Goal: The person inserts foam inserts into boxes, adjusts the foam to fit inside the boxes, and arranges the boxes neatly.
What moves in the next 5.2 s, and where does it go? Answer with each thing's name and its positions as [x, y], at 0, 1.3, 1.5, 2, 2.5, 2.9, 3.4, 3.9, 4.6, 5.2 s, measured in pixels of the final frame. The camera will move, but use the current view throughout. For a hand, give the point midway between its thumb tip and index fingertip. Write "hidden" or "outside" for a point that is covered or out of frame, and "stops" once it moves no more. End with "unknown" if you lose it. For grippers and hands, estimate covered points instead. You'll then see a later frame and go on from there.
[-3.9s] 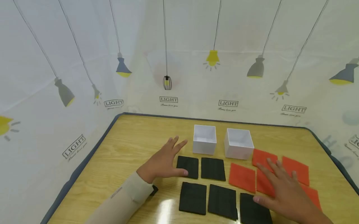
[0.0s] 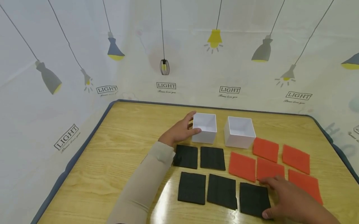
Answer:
black foam square: [255, 200] [255, 199] [256, 198] [256, 192] [255, 185] [254, 181] [252, 177] [249, 174] [243, 161] [236, 147]
right hand: [255, 193] [254, 198] [255, 197] [255, 188] [255, 181] [252, 175] [252, 171] [249, 168] [244, 157] [237, 144]

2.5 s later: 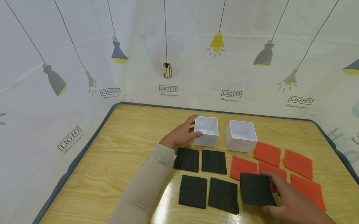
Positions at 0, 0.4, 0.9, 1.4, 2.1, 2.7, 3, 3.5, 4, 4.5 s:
black foam square: [257, 189] [256, 185] [254, 181] [251, 177] [245, 164] [238, 150] [234, 147] [227, 138] [219, 131] [214, 127]
right hand: [257, 185] [254, 179] [254, 175] [251, 172] [246, 160] [239, 147] [236, 144] [229, 137] [221, 129] [217, 126]

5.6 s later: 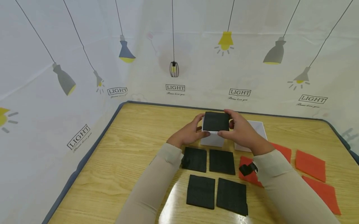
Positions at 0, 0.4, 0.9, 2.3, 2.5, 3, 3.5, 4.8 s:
right hand: [219, 120] [219, 120] [219, 120] [218, 121] [217, 122] [217, 123] [216, 137] [212, 140]

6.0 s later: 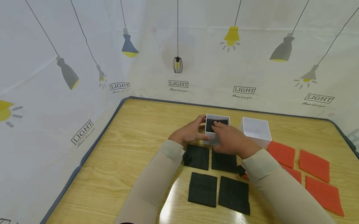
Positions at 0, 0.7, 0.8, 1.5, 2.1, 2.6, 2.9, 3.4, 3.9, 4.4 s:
black foam square: [234, 195] [234, 195] [234, 195] [234, 195] [234, 195] [234, 195] [233, 193] [234, 193] [236, 192] [235, 187]
right hand: [212, 135] [214, 134] [216, 134] [229, 158] [239, 181] [237, 192] [236, 194] [236, 195] [240, 192] [241, 186]

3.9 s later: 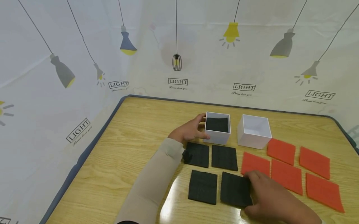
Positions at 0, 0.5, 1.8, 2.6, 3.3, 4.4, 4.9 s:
black foam square: [236, 190] [236, 185] [237, 165] [233, 148] [230, 136] [221, 123] [219, 122]
right hand: [240, 191] [241, 184] [243, 163] [239, 148] [236, 138] [229, 126] [226, 123]

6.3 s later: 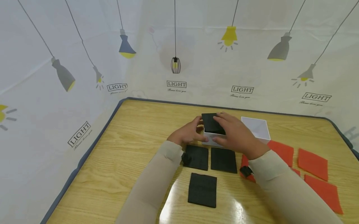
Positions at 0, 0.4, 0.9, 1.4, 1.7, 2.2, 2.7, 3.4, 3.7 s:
right hand: [212, 127] [208, 126] [208, 126] [209, 131] [208, 137] [209, 139] [204, 136] [206, 136] [207, 136]

